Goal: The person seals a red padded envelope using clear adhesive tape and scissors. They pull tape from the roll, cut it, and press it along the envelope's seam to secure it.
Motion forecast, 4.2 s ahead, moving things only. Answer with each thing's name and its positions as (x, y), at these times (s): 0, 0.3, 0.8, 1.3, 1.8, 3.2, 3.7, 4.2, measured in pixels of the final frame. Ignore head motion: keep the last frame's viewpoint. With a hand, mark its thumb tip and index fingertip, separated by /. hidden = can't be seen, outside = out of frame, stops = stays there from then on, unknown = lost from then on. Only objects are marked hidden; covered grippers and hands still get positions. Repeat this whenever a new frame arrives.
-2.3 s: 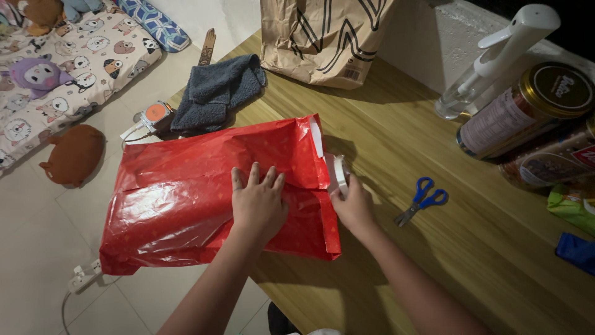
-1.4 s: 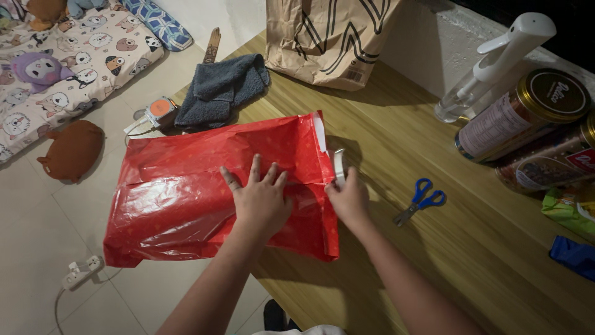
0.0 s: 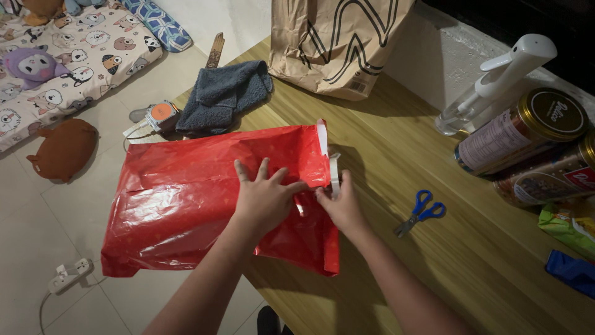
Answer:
roll of clear tape: (335, 175) (389, 175) (384, 203) stops
left hand: (289, 197)/(303, 184) (292, 196)/(310, 185) (294, 194)/(308, 170) (294, 187)/(305, 167) (302, 189)/(303, 167) (289, 163)/(300, 154) (288, 199)/(290, 178) (283, 183)/(282, 181)
right hand: (318, 190)/(333, 173) (359, 187)/(382, 175) (319, 203)/(323, 193) (325, 211)/(330, 186) (316, 197)/(324, 196) (323, 197)/(324, 191) (329, 185)/(335, 183) (314, 192)/(322, 191)

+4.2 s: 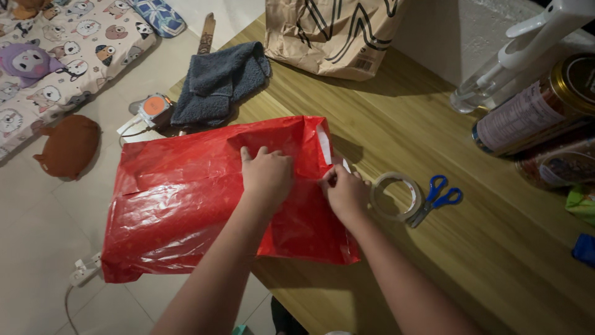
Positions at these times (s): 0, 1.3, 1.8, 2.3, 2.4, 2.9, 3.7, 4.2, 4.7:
roll of clear tape: (396, 196) (396, 196) (396, 196) (396, 196) (396, 196) (396, 196) (374, 169) (322, 185) (303, 177)
left hand: (286, 174)/(285, 172) (308, 188)/(289, 188) (305, 192)/(296, 185) (321, 212)/(313, 187) (321, 214)/(314, 188) (319, 202)/(314, 187) (336, 188)/(326, 146) (336, 208)/(308, 143) (241, 178)/(231, 141)
right hand: (320, 181)/(328, 180) (322, 183)/(338, 185) (327, 185)/(335, 184) (330, 186)/(324, 181) (330, 190)/(320, 183) (359, 179)/(354, 172) (385, 191)/(388, 181) (356, 203)/(347, 189) (342, 196)/(333, 179)

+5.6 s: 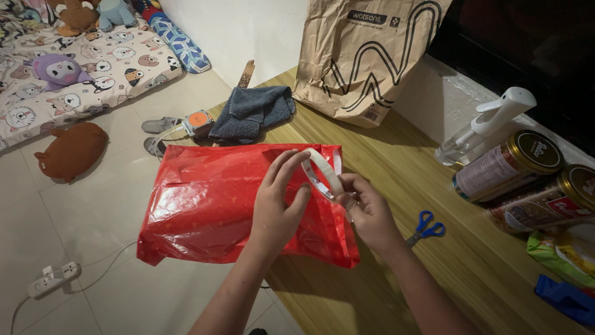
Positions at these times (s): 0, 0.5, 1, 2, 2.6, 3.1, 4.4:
red padded envelope: (247, 203) (247, 203) (247, 203) (247, 203) (247, 203) (247, 203) (274, 188)
roll of clear tape: (322, 175) (320, 184) (315, 184) (321, 179) (351, 190) (350, 200) (331, 173)
left hand: (306, 188)/(306, 154) (309, 184)/(312, 156) (304, 163)/(303, 145) (313, 159)/(313, 152) (337, 141)/(338, 137) (306, 148)/(303, 146) (331, 131)/(330, 125)
right hand: (340, 194)/(334, 184) (333, 187)/(324, 183) (348, 168)/(315, 174) (327, 186)/(318, 172) (354, 168)/(348, 173) (356, 200)/(345, 194) (328, 163)/(321, 166)

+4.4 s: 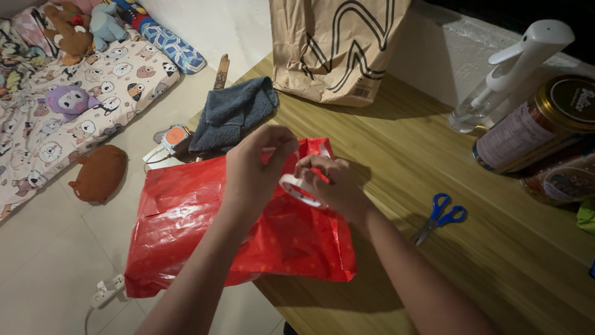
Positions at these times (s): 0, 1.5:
red padded envelope: (240, 218) (217, 231)
roll of clear tape: (303, 191) (282, 203)
left hand: (290, 142)/(288, 135) (307, 123)/(301, 102)
right hand: (305, 174)/(300, 177) (337, 139)/(321, 121)

